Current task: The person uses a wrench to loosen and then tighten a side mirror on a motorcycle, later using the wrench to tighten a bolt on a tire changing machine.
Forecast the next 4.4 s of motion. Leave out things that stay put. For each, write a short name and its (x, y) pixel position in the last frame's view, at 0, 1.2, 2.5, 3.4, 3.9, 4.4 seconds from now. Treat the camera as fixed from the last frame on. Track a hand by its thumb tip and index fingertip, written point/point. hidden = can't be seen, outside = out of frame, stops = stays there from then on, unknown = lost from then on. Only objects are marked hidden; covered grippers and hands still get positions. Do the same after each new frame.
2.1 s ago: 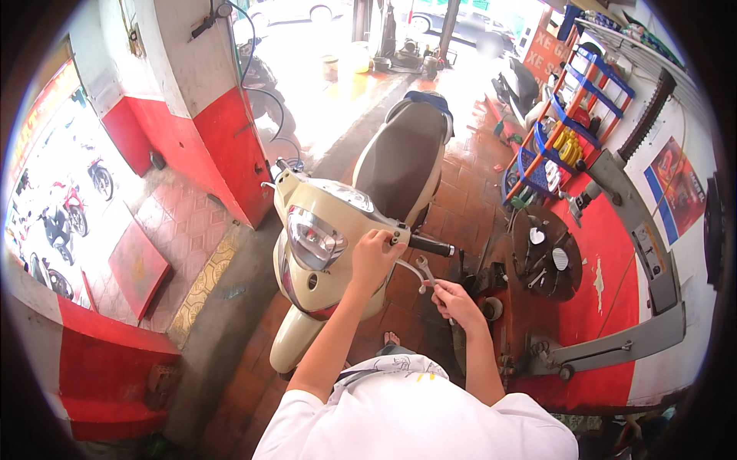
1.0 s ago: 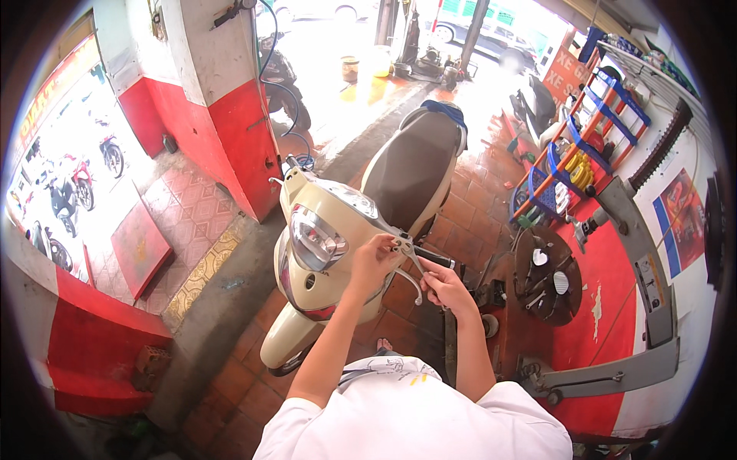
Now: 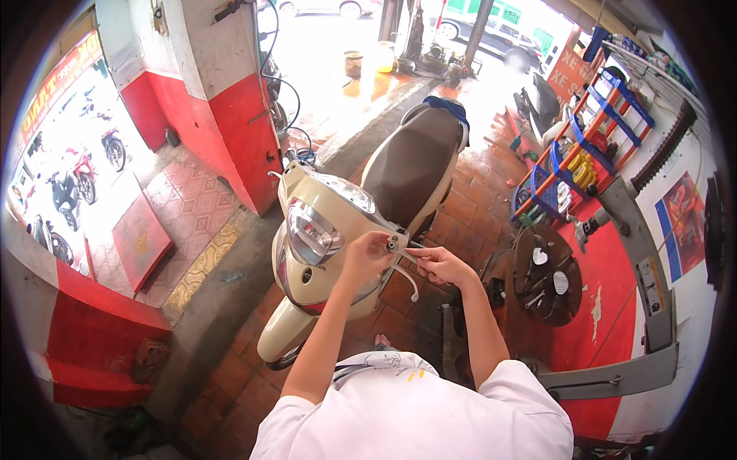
silver combination wrench: (417, 261) (396, 278) (417, 270) (387, 284) (420, 253) (404, 272)
right hand: (418, 262)/(405, 250) (391, 283)/(391, 260) (425, 281)/(411, 258) (391, 291)/(391, 268) (427, 260)/(408, 245) (405, 278)/(400, 254)

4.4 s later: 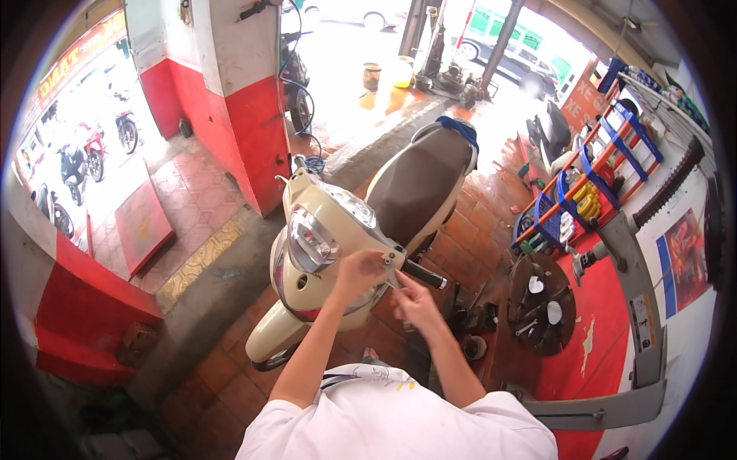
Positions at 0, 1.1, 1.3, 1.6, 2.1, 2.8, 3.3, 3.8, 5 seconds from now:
silver combination wrench: (397, 289) (411, 276) (396, 287) (397, 291) (412, 273) (405, 285) (413, 271) (410, 276) (416, 271)
right hand: (398, 295)/(395, 271) (417, 283)/(400, 265) (395, 293)/(395, 270) (398, 300)/(393, 277) (416, 279)/(401, 262) (410, 297)/(399, 272) (423, 278)/(402, 261) (416, 283)/(398, 262) (428, 274)/(403, 260)

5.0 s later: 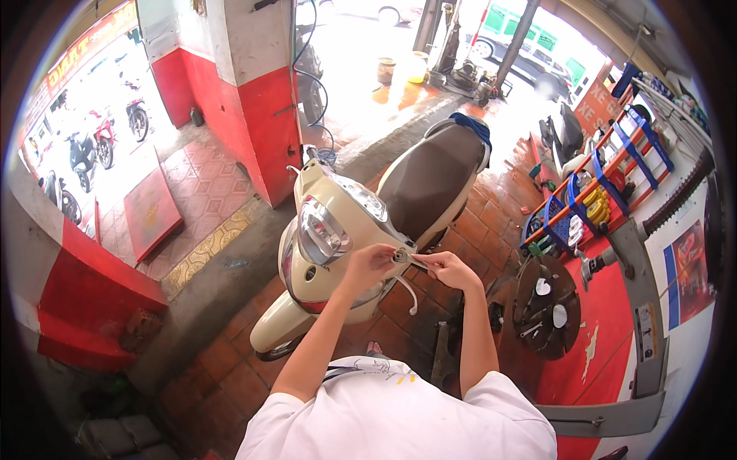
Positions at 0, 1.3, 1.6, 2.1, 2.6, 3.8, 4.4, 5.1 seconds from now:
silver combination wrench: (425, 267) (418, 274) (389, 292) (423, 272) (424, 266) (382, 298) (419, 275) (386, 289)
right hand: (437, 271)/(412, 255) (421, 278)/(408, 259) (391, 288)/(398, 267) (435, 278)/(414, 261) (431, 269)/(409, 253) (381, 297)/(390, 270) (420, 276)/(412, 257) (383, 289)/(402, 266)

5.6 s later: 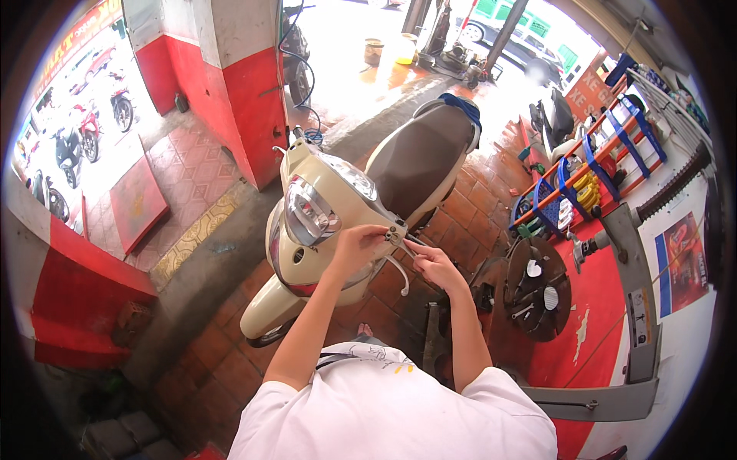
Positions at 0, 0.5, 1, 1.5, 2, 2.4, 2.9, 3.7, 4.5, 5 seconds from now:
silver combination wrench: (413, 255) (413, 251) (409, 254) (373, 262) (414, 253) (416, 234) (410, 244) (420, 248) (416, 230) (390, 272)
right hand: (418, 263)/(405, 239) (420, 258)/(402, 236) (413, 259)/(399, 237) (369, 264)/(386, 241) (421, 254)/(406, 240) (427, 234)/(402, 228) (416, 244)/(397, 233) (421, 248)/(412, 242) (409, 233)/(406, 228) (386, 265)/(393, 249)

